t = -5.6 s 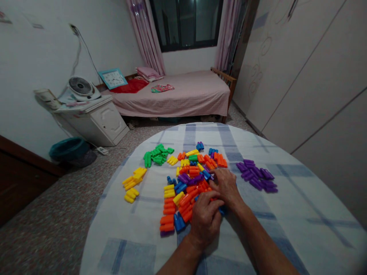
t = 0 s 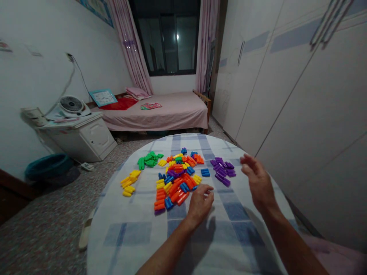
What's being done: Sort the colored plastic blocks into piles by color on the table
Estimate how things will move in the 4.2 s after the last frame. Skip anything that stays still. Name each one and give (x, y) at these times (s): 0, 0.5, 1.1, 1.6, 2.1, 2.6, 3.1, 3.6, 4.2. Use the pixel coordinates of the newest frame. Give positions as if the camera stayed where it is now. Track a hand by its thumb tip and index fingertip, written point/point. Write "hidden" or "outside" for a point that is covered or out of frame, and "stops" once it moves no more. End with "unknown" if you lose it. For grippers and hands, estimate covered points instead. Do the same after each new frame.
purple block: hidden hidden hidden hidden (209, 172) (227, 168) hidden hidden hidden
blue block: (194, 154) (194, 154) (192, 153) (190, 154) (204, 174) (203, 181) (204, 181) (202, 179) (198, 175)
left hand: (211, 193)/(213, 189) (216, 203)/(218, 204) (213, 201)/(215, 201) (213, 201)/(215, 201) (205, 183)/(197, 173) (200, 182)/(201, 177) (201, 184)/(204, 177) (200, 183)/(201, 175) (196, 181)/(194, 173)
right hand: (245, 165)/(244, 156) (199, 162)/(196, 159) (194, 157)/(192, 155) (194, 157)/(193, 155) (209, 174)/(209, 171) (228, 169)/(226, 165) (215, 165)/(215, 159) (213, 169)/(210, 166) (205, 174)/(201, 168)

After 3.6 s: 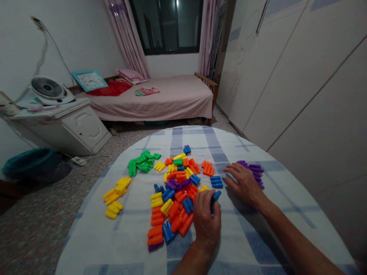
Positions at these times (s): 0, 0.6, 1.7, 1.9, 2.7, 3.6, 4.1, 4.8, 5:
blue block: (216, 197) (210, 191) hidden hidden hidden hidden hidden hidden hidden
blue block: (216, 182) (220, 192) hidden hidden hidden hidden hidden hidden hidden
small purple block: (187, 147) (187, 147) (187, 147) (187, 147) (187, 147) (237, 171) hidden hidden hidden
left hand: (212, 202)/(215, 192) (207, 198)/(203, 186) (229, 217)/(236, 216) (227, 218)/(233, 218) (228, 216)/(235, 214) (228, 216)/(236, 214) (227, 214)/(234, 209) (150, 200)/(151, 188) (161, 198)/(165, 183)
right hand: (228, 178)/(223, 172) (220, 191)/(213, 180) (207, 148)/(205, 143) (189, 152)/(183, 148) (208, 149)/(207, 146) (237, 169)/(235, 167) (252, 190)/(246, 182) (221, 199)/(214, 194) (220, 200)/(213, 196)

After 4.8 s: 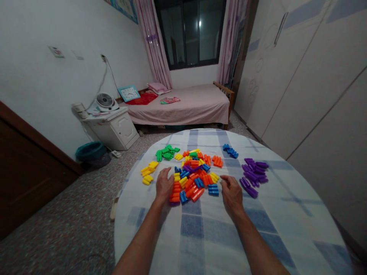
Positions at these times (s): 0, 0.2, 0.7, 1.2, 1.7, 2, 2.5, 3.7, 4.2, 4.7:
left hand: (172, 176)/(172, 169) (179, 176)/(182, 166) (186, 176)/(186, 173) (179, 192)/(176, 179) (181, 193)/(179, 183) (190, 186)/(185, 174) (187, 185)/(184, 182) (177, 194)/(174, 184) (174, 168)/(176, 165) (175, 168)/(180, 168)

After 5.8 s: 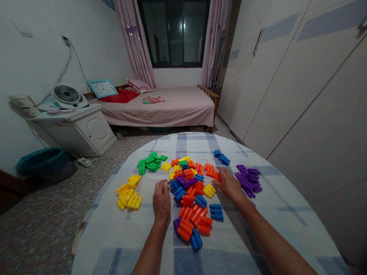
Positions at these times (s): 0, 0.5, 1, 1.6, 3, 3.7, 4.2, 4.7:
orange block: (212, 171) (203, 156) (202, 148) stops
orange block: (200, 169) (200, 169) (191, 158) (203, 152) hidden hidden hidden hidden
yellow blocks: (185, 159) (185, 159) (185, 159) (185, 159) (166, 165) (172, 173) (205, 185) (201, 208)
left hand: (165, 183)/(170, 181) (166, 183)/(170, 181) (166, 183)/(170, 182) (167, 183)/(170, 181) (166, 183)/(171, 181) (164, 183)/(162, 177) (166, 183)/(168, 179) (167, 182)/(171, 181)
right hand: (215, 179)/(217, 169) (201, 159)/(205, 155) (193, 160)/(190, 155) (187, 160)/(186, 159) (172, 165)/(170, 161) (173, 175)/(170, 170) (204, 186)/(201, 175) (202, 212)/(198, 199)

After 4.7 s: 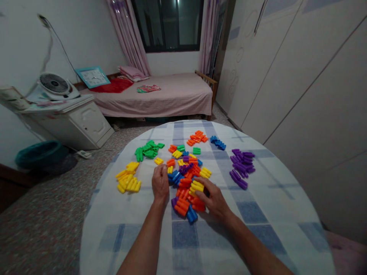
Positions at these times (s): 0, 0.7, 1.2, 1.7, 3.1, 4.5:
yellow blocks: (197, 188) (207, 196) (206, 189) (163, 177) hidden hidden
yellow block: (159, 161) (159, 161) (159, 161) (159, 161) hidden (130, 178)
left hand: (165, 167)/(168, 166) (186, 175)/(189, 172) (212, 197)/(214, 192) (166, 183)/(167, 180) (163, 164)/(164, 160) (134, 178)/(129, 170)
right hand: (197, 190)/(194, 180) (220, 176)/(216, 170) (220, 177)/(215, 170) stops

